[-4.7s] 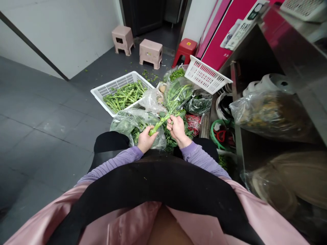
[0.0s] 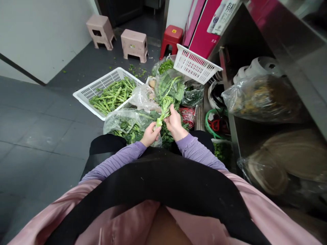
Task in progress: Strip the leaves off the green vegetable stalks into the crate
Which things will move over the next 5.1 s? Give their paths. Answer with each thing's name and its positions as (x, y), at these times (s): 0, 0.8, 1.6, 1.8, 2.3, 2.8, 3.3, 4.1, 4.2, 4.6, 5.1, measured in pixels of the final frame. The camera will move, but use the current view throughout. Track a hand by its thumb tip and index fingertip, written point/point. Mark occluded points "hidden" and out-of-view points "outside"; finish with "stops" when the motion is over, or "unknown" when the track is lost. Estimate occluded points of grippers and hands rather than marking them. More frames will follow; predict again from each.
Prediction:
green vegetable stalk with thick stem: (163, 113) (162, 116) (158, 113) (157, 113) (154, 113) (158, 114) (162, 116) (160, 118) (160, 117) (159, 123) (154, 122)
left hand: (162, 127)/(160, 126) (155, 122)/(161, 130) (155, 118)/(161, 125) (152, 118)/(158, 125) (156, 121)/(158, 126) (158, 127)/(158, 126) (159, 128)/(157, 124) (155, 129)/(154, 121) (154, 129)/(154, 121) (157, 131)/(157, 127) (149, 129)/(158, 129)
right hand: (171, 105)/(169, 109) (171, 108)/(169, 108) (166, 116)/(168, 118) (169, 113)/(172, 114) (163, 117)/(166, 120) (159, 124)/(162, 125) (162, 120)/(165, 120) (167, 113)/(168, 113) (167, 112)/(168, 112) (164, 111)/(166, 114) (162, 110)/(164, 113)

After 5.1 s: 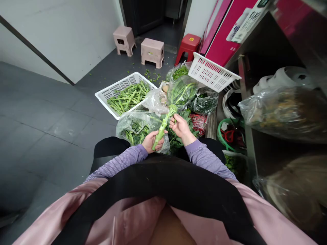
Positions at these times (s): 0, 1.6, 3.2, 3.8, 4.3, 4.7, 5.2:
long green vegetable stalk: hidden hidden (152, 144) (165, 115) (158, 116) (164, 116) (171, 118)
green vegetable stalk with bushy floret: hidden hidden hidden (158, 110) (148, 113) (157, 119) (155, 113)
right hand: (173, 115)/(175, 117) (227, 150)/(230, 153) (168, 141)/(170, 138) (170, 106)/(173, 110) (166, 108)/(167, 111) (171, 105)/(172, 108) (172, 106)/(174, 111)

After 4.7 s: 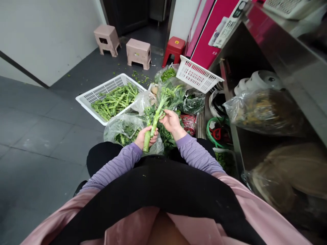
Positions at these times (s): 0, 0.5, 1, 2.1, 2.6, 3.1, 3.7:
long green vegetable stalk: (156, 120) (163, 123) (161, 120) (137, 118) hidden hidden hidden
green vegetable stalk with bushy floret: (149, 125) (147, 119) (144, 115) (126, 119) hidden hidden (158, 127)
left hand: (153, 127)/(156, 130) (154, 129)/(153, 132) (155, 127)/(152, 128) (141, 120)/(140, 123) unknown
right hand: (162, 109)/(164, 112) (164, 111)/(166, 116) (167, 118)/(171, 120) (174, 117)/(174, 116) (218, 155)/(218, 153) (205, 141)/(204, 137) (165, 120)/(163, 120)

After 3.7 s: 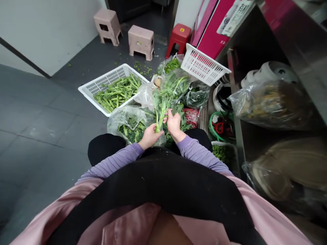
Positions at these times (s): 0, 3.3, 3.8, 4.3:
green vegetable stalk with bushy floret: (161, 117) hidden (150, 124) (157, 115)
right hand: (168, 111)/(166, 111) (203, 150)/(213, 146) (209, 158)/(206, 157) unknown

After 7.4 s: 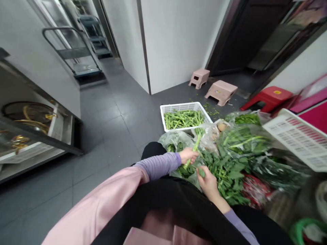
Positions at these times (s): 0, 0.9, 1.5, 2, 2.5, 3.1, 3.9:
green vegetable stalk with bushy floret: (196, 146) (211, 144) (217, 153) (216, 150) (228, 152) (235, 161) (225, 156)
left hand: (202, 156)/(200, 155) (212, 154)/(209, 156) (214, 164)/(211, 164) (219, 160)/(216, 162) (221, 165)/(218, 166) (212, 165)/(213, 161) (227, 166)/(221, 167)
right hand: (199, 168)/(200, 168) (212, 159)/(211, 160) (238, 152)/(236, 157) (224, 161)/(222, 161) (212, 170)/(216, 171) (254, 162)/(254, 165) (228, 165)/(228, 166)

